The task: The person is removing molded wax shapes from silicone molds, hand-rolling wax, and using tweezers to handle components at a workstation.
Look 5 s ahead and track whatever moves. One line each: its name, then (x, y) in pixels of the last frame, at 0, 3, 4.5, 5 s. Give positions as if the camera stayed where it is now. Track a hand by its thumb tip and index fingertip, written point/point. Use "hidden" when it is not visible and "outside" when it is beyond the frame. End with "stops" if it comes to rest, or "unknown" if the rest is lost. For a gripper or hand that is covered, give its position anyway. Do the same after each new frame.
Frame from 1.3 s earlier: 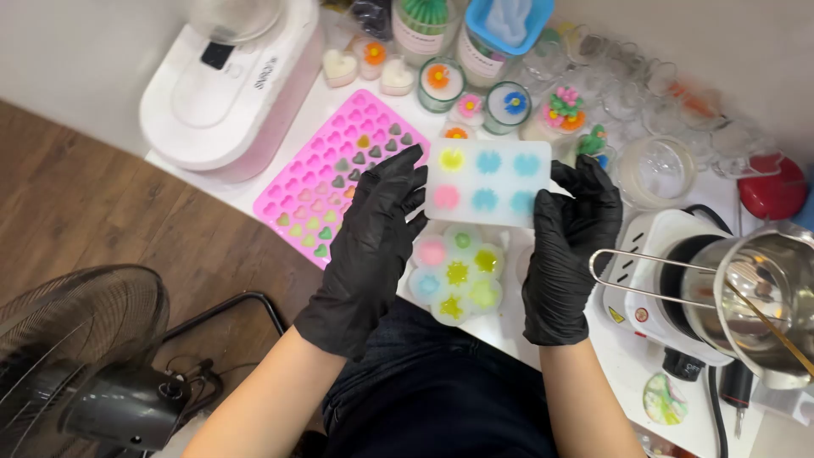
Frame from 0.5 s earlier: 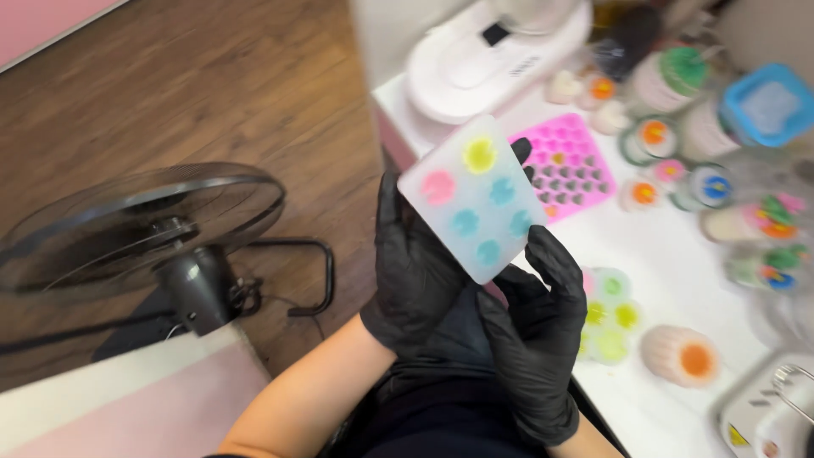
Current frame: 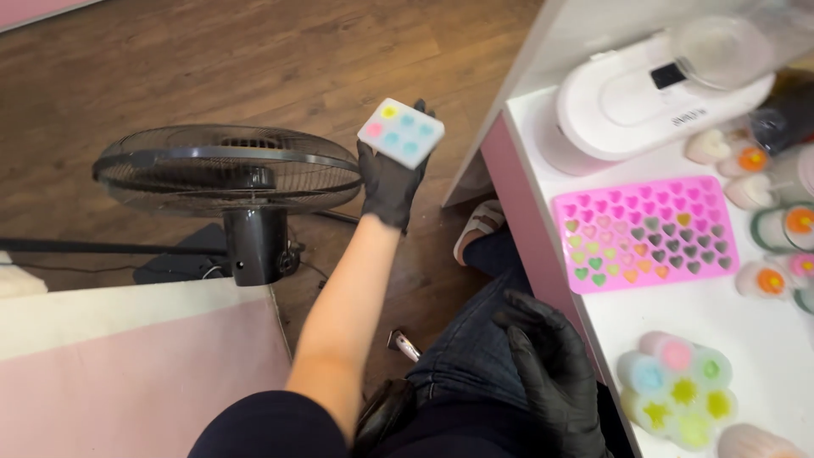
white silicone flower mold: (401, 132) (358, 146) (389, 197) (386, 201)
blue wax flower: (410, 148) hidden (400, 205) (396, 207)
blue wax flower: (425, 130) hidden (398, 188) (394, 189)
blue wax flower: (407, 121) hidden (386, 189) (382, 193)
blue wax flower: (390, 139) hidden (386, 207) (383, 211)
left hand: (361, 129)/(397, 102) (344, 169)/(353, 155) (366, 214)/(376, 195) (364, 220)/(374, 201)
right hand: (514, 340)/(520, 303) outside/(788, 262) (480, 277)/(463, 275) (488, 283)/(467, 281)

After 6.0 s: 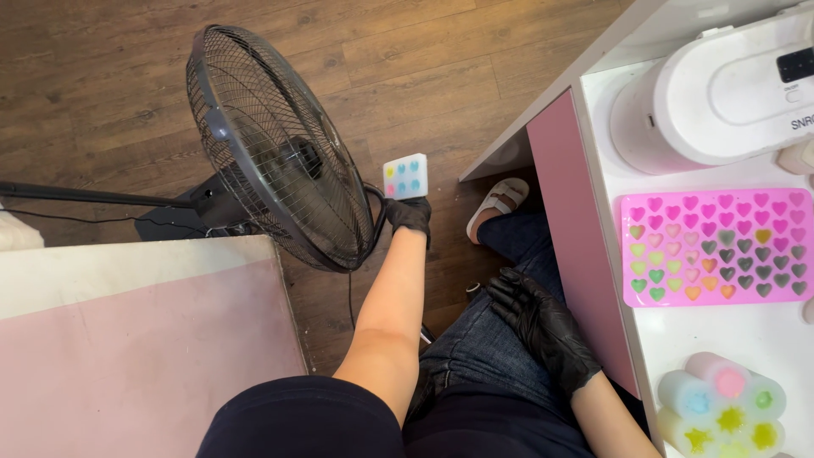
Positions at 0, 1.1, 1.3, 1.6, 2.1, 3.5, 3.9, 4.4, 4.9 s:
white silicone flower mold: (406, 177) (400, 178) (401, 178) (399, 177) (402, 176) (727, 362) outside outside outside
blue wax flower: (415, 184) (411, 187) (412, 187) (411, 185) (412, 183) (679, 414) outside outside outside
blue wax flower: (413, 165) (410, 167) (411, 168) (409, 166) (411, 164) (742, 435) outside outside outside
blue wax flower: (401, 169) (396, 169) (397, 169) (396, 168) (397, 167) (769, 387) outside outside outside
blue wax flower: (402, 187) (397, 188) (398, 188) (397, 187) (398, 186) (697, 360) outside outside outside
left hand: (388, 186)/(393, 171) (383, 183)/(388, 168) (384, 182)/(389, 166) (382, 182)/(388, 165) (384, 181)/(389, 167) (736, 344)/(755, 334) outside outside outside
right hand: (524, 277)/(503, 270) (519, 278)/(499, 270) (520, 279)/(499, 271) (520, 278)/(498, 272) (521, 277)/(499, 270) outside/(663, 423) outside outside outside

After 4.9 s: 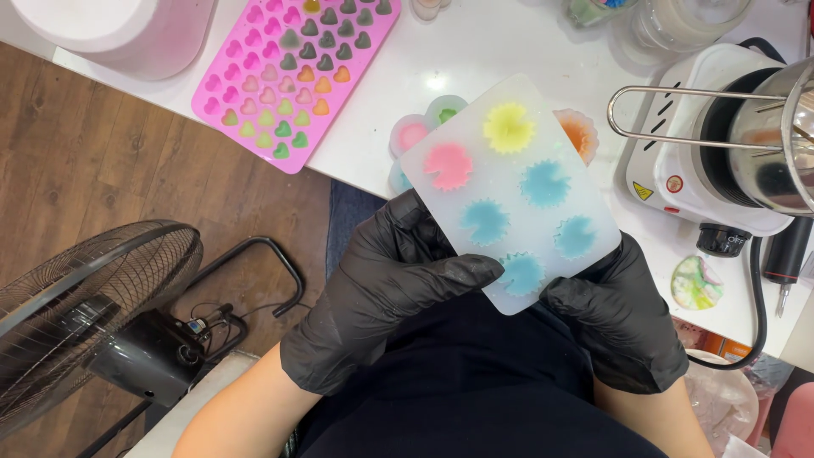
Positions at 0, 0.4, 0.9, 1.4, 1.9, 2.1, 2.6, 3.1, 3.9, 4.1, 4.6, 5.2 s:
white silicone flower mold: (510, 195) (523, 202) (534, 183) (543, 192) (523, 195) (518, 188) (515, 177) (520, 174) (539, 177) (520, 157) (469, 176) (473, 163)
blue wax flower: (521, 274) (519, 293) (516, 260) (508, 263) (494, 266) (492, 255) (438, 224) (313, 151) (367, 88) (353, 83) stops
blue wax flower: (575, 235) (585, 259) (575, 239) (572, 257) (546, 257) (541, 246) (556, 216) (556, 209) (578, 212) (565, 199) (528, 233) (535, 232)
blue wax flower: (544, 183) (563, 201) (563, 176) (566, 189) (536, 193) (529, 186) (539, 163) (540, 159) (561, 164) (550, 140) (512, 178) (517, 169)
blue wax flower: (485, 221) (493, 231) (495, 191) (498, 194) (479, 199) (473, 194) (481, 182) (487, 180) (508, 180) (486, 163) (442, 208) (444, 193)
left hand: (485, 272)/(481, 196) (488, 284)/(489, 195) (511, 301)/(506, 234) (508, 290)/(500, 223) (497, 266)/(485, 204) (486, 258)/(473, 201) (432, 231)/(446, 180) (374, 169)/(380, 115) (393, 61)/(371, 76) (460, 218)/(447, 194) (508, 264)/(515, 186) (486, 234)/(502, 165)
right hand: (547, 282)/(537, 209) (540, 306)/(540, 208) (531, 279)/(547, 234) (529, 289)/(545, 262) (524, 292)/(532, 252) (517, 285)/(522, 250) (520, 265)/(525, 225) (531, 255)/(539, 210) (545, 263)/(553, 227) (529, 251)/(540, 206) (542, 259)/(541, 212) (586, 225)/(555, 211)

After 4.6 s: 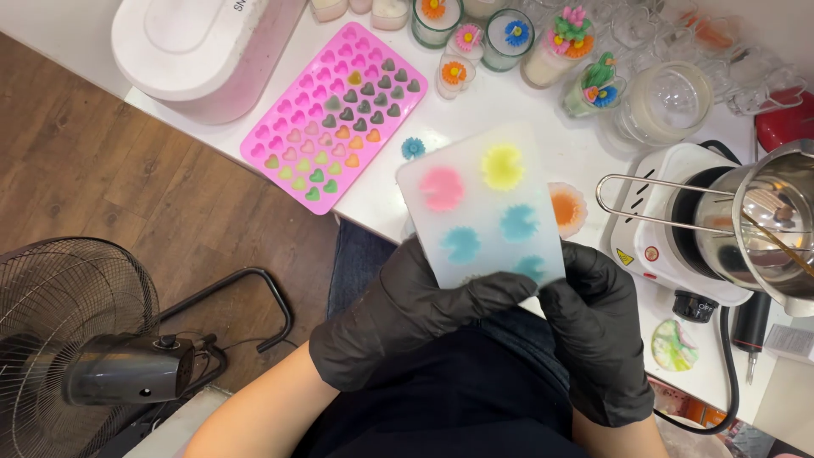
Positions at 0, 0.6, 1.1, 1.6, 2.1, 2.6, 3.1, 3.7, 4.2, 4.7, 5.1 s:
white silicone flower mold: (483, 219) (487, 208) (485, 211) (486, 208) (462, 195) (457, 187) (388, 153) (321, 118) (378, 151) (411, 170) (420, 164)
blue wax flower: (532, 268) (538, 268) (537, 268) (536, 269) (515, 238) (520, 228) (517, 214) (431, 133) hidden hidden hidden
blue wax flower: (519, 223) (523, 215) (519, 214) (521, 216) (492, 190) (497, 196) (423, 148) (355, 114) (408, 147) (442, 171) (455, 163)
blue wax flower: (460, 244) (462, 232) (460, 230) (459, 232) (442, 211) (447, 224) (377, 178) (311, 149) (364, 168) (388, 182) (400, 176)
left hand: (520, 287)/(524, 228) (506, 260)/(515, 210) (503, 259)/(513, 216) (507, 265)/(515, 227) (486, 233)/(494, 204) (484, 242)/(483, 206) (427, 196)/(415, 163) (366, 160)/(343, 127) (414, 192)/(384, 131) (428, 207)/(414, 140) (437, 202)/(422, 135)
right hand: (542, 294)/(540, 255) (579, 267)/(552, 254) (570, 268)/(554, 254) (565, 258)/(575, 258) (543, 242)/(556, 224) (502, 249)/(524, 209) (543, 207)/(510, 197) (441, 131)/(438, 108) (469, 154)/(475, 122) (456, 200)/(455, 182) (456, 209)/(502, 158)

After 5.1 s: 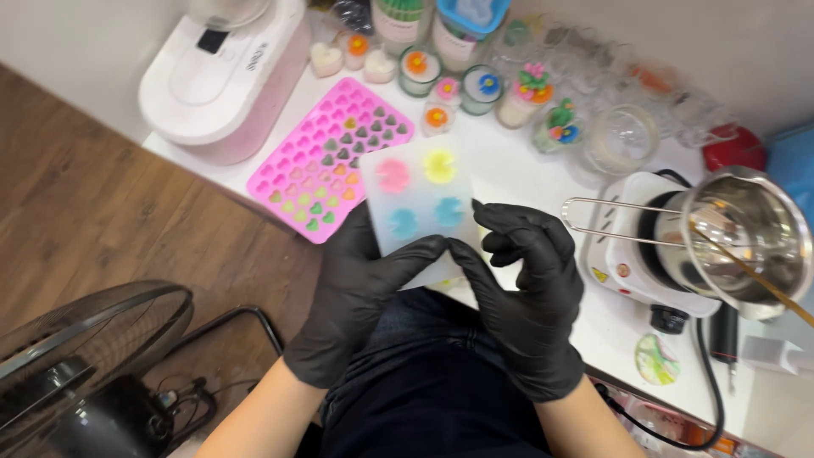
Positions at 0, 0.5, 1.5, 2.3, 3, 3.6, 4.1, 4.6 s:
white silicone flower mold: (420, 212) (419, 210) (427, 220) (400, 215) (331, 186) (418, 221) (465, 211) (487, 207)
blue wax flower: (449, 211) (446, 210) (458, 226) (449, 211) (425, 187) hidden hidden hidden
blue wax flower: (403, 223) (400, 222) (409, 239) (392, 227) (322, 198) (385, 228) (440, 211) (452, 210)
left hand: (435, 244)/(420, 188) (432, 246)/(426, 201) (438, 261)/(429, 215) (420, 253)/(402, 207) (348, 212)/(310, 172) (407, 261)/(395, 193) (427, 233)/(400, 170) (437, 235)/(424, 184)
right hand: (451, 250)/(488, 207) (458, 246)/(478, 198) (466, 247)/(479, 215) (463, 235)/(470, 203) (427, 187)/(432, 166) (508, 200)/(471, 192) (455, 251)/(461, 209) (467, 253)/(485, 198)

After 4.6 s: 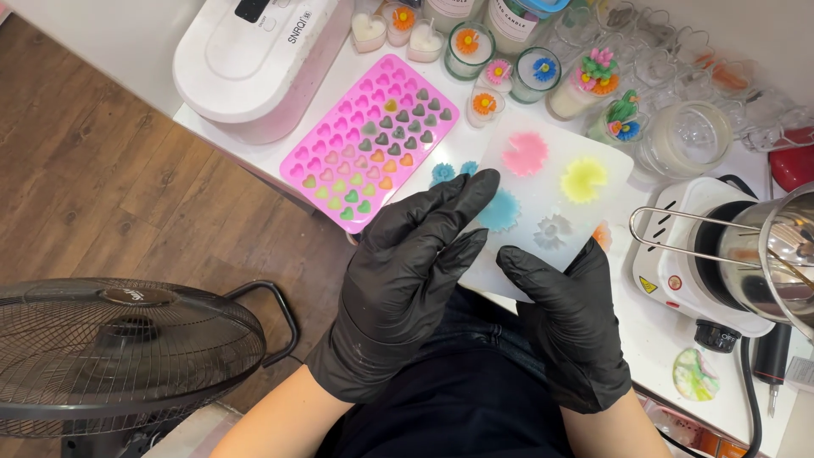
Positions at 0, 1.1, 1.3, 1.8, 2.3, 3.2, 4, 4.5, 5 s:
white silicone flower mold: (541, 210) (518, 221) (516, 224) (510, 226) (513, 229) (504, 219) (495, 246) (482, 264) (482, 262)
blue wax flower: (499, 210) (468, 224) (465, 228) (457, 230) (464, 233) (414, 204) (403, 198) (396, 195) (396, 195)
left hand: (485, 240)/(479, 182) (474, 247)/(455, 188) (476, 255)/(476, 204) (467, 259)/(447, 198) (473, 252)/(443, 193) (395, 193)/(416, 186) (430, 207)/(447, 195) (417, 203)/(440, 203) (420, 196)/(456, 189)
right hand: (508, 257)/(530, 196) (486, 270)/(494, 221) (487, 274)/(497, 222) (480, 278)/(489, 231) (488, 278)/(496, 224) (494, 260)/(498, 221) (492, 288)/(492, 240) (487, 308)/(479, 250) (490, 306)/(481, 246)

